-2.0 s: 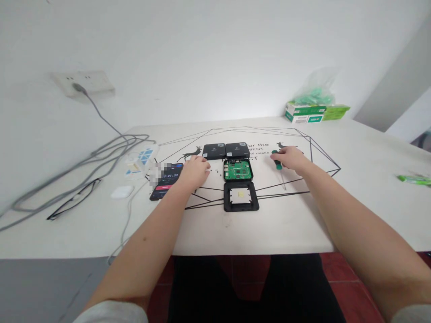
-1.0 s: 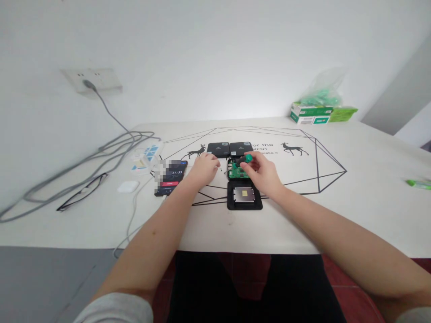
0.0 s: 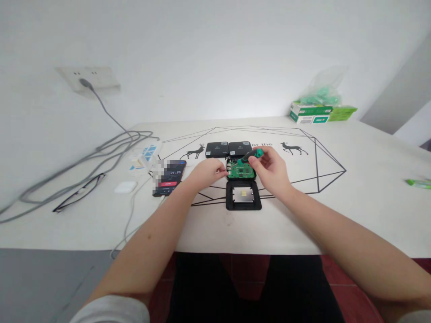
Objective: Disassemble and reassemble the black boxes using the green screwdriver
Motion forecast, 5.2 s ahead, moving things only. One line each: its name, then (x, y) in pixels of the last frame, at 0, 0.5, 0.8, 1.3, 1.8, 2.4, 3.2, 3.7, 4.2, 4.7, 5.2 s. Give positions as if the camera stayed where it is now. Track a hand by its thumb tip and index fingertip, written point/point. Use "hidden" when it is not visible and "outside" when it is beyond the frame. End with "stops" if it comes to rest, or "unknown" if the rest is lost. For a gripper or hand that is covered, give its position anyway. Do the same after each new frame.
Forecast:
green and black screwdriver: (245, 159) (245, 160) (246, 159) (247, 160) (230, 159) (231, 162) (233, 165) (239, 162) (234, 165) (235, 164) (242, 163)
left hand: (226, 172)/(222, 175) (226, 173)/(222, 176) (226, 174)/(222, 176) (232, 180)/(227, 182) (232, 188)/(232, 189) (231, 189)/(233, 192) (230, 187)/(234, 181) (227, 211)/(231, 170) stops
right hand: (249, 157)/(253, 151) (248, 159)/(252, 152) (248, 159)/(252, 153) (248, 162)/(251, 139) (229, 163)/(221, 145) (228, 166)/(224, 149) (237, 161)/(230, 149) (233, 160)/(238, 147) (234, 161)/(231, 149) (241, 153)/(232, 148) (231, 160)/(241, 148)

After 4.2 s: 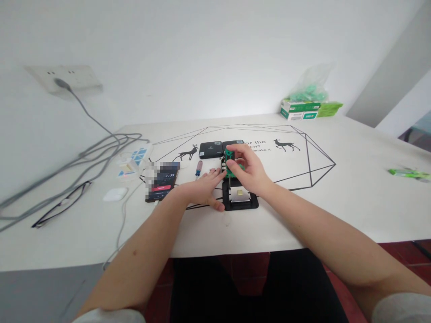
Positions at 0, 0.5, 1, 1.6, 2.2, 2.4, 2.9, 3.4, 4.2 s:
left hand: (225, 212)/(228, 170) (225, 212)/(227, 172) (225, 211)/(227, 171) (226, 203)/(228, 169) (228, 189)/(229, 191) (227, 188)/(230, 191) (227, 188)/(231, 190) (228, 193)/(228, 196) (227, 193)/(231, 196)
right hand: (229, 161)/(226, 149) (236, 152)/(226, 148) (225, 160)/(235, 148) (231, 159)/(233, 149) (236, 156)/(228, 143) (227, 161)/(227, 147) (227, 163)/(225, 148) (232, 162)/(222, 149) (229, 166)/(219, 153)

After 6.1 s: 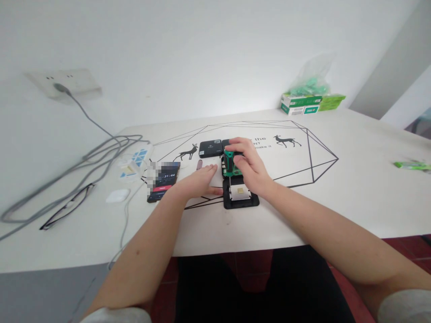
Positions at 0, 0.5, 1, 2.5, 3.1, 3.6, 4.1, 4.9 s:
green and black screwdriver: (230, 165) (233, 163) (230, 163) (230, 164) (230, 165) (227, 167) (227, 166) (245, 145)
small red and blue screwdriver: (199, 166) (199, 166) (198, 166) (189, 170) stops
right hand: (234, 157)/(226, 152) (226, 163)/(229, 151) (224, 164)/(223, 153) (234, 155)/(227, 150) (230, 156)/(229, 152) (227, 160)/(220, 154) (229, 159)/(221, 151) (242, 145)/(255, 123)

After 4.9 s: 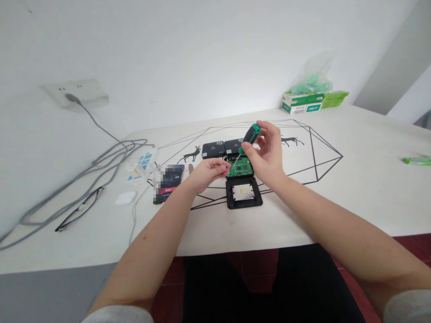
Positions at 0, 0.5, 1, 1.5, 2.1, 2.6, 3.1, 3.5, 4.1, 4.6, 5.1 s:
green and black screwdriver: (246, 145) (247, 145) (249, 147) (248, 160) (251, 156) (254, 156) (250, 160) stops
left hand: (230, 168)/(229, 167) (235, 171)/(233, 172) (244, 178)/(245, 178) (247, 183)/(252, 186) (245, 182)/(251, 186) (245, 181)/(252, 185) (233, 169)/(240, 171) (228, 167)/(235, 168) (222, 165)/(228, 165) stops
right hand: (243, 145)/(256, 124) (245, 145)/(260, 123) (243, 149)/(251, 128) (248, 156)/(242, 146) (243, 157)/(246, 146) (240, 156)/(253, 144) (242, 154)/(245, 146) (248, 150)/(245, 146) (248, 149)/(244, 145) (249, 149)/(248, 145) (250, 149)/(243, 147)

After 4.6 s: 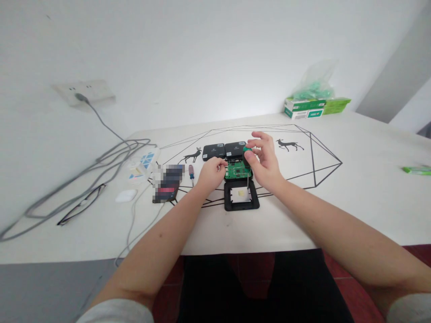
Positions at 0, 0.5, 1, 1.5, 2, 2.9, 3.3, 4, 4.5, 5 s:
green and black screwdriver: (247, 162) (245, 164) (245, 163) (246, 164) (250, 160) (252, 162) (247, 163) (253, 148) stops
left hand: (221, 167)/(227, 167) (223, 169)/(229, 169) (227, 170)/(232, 170) (209, 169)/(214, 162) (215, 169)/(214, 172) (216, 168)/(215, 172) (215, 168)/(215, 171) (238, 172)/(232, 179) (241, 179)/(234, 181) (240, 180)/(238, 182)
right hand: (247, 153)/(247, 148) (248, 153)/(242, 150) (247, 154)/(243, 149) (251, 151)/(244, 149) (239, 156)/(248, 149) (239, 159)/(247, 151) (243, 156)/(245, 150) (253, 147)/(266, 128) stops

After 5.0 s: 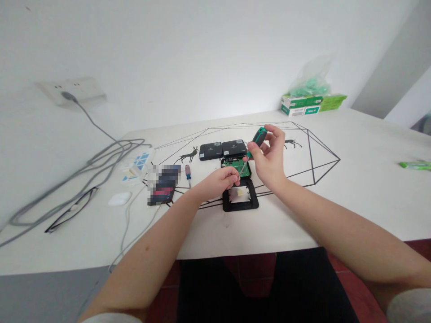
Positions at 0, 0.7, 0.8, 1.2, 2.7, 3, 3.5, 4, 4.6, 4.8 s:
green and black screwdriver: (253, 148) (247, 168) (248, 168) (247, 170) (248, 173) (246, 172) (253, 168) (248, 172) stops
left hand: (239, 180)/(236, 182) (249, 200)/(250, 202) (248, 199)/(250, 201) (247, 198)/(250, 198) (208, 173)/(212, 167) (211, 172)/(210, 168) (212, 172)/(211, 169) (212, 172)/(211, 169) (214, 170)/(209, 163) (215, 165)/(206, 159)
right hand: (248, 145)/(264, 128) (244, 166)/(243, 155) (244, 166)/(243, 155) (242, 172)/(242, 163) (249, 160)/(247, 159) (246, 162)/(243, 157) (244, 159)/(255, 157) (250, 161)/(248, 156) (246, 159)/(243, 157) (246, 157)/(241, 154)

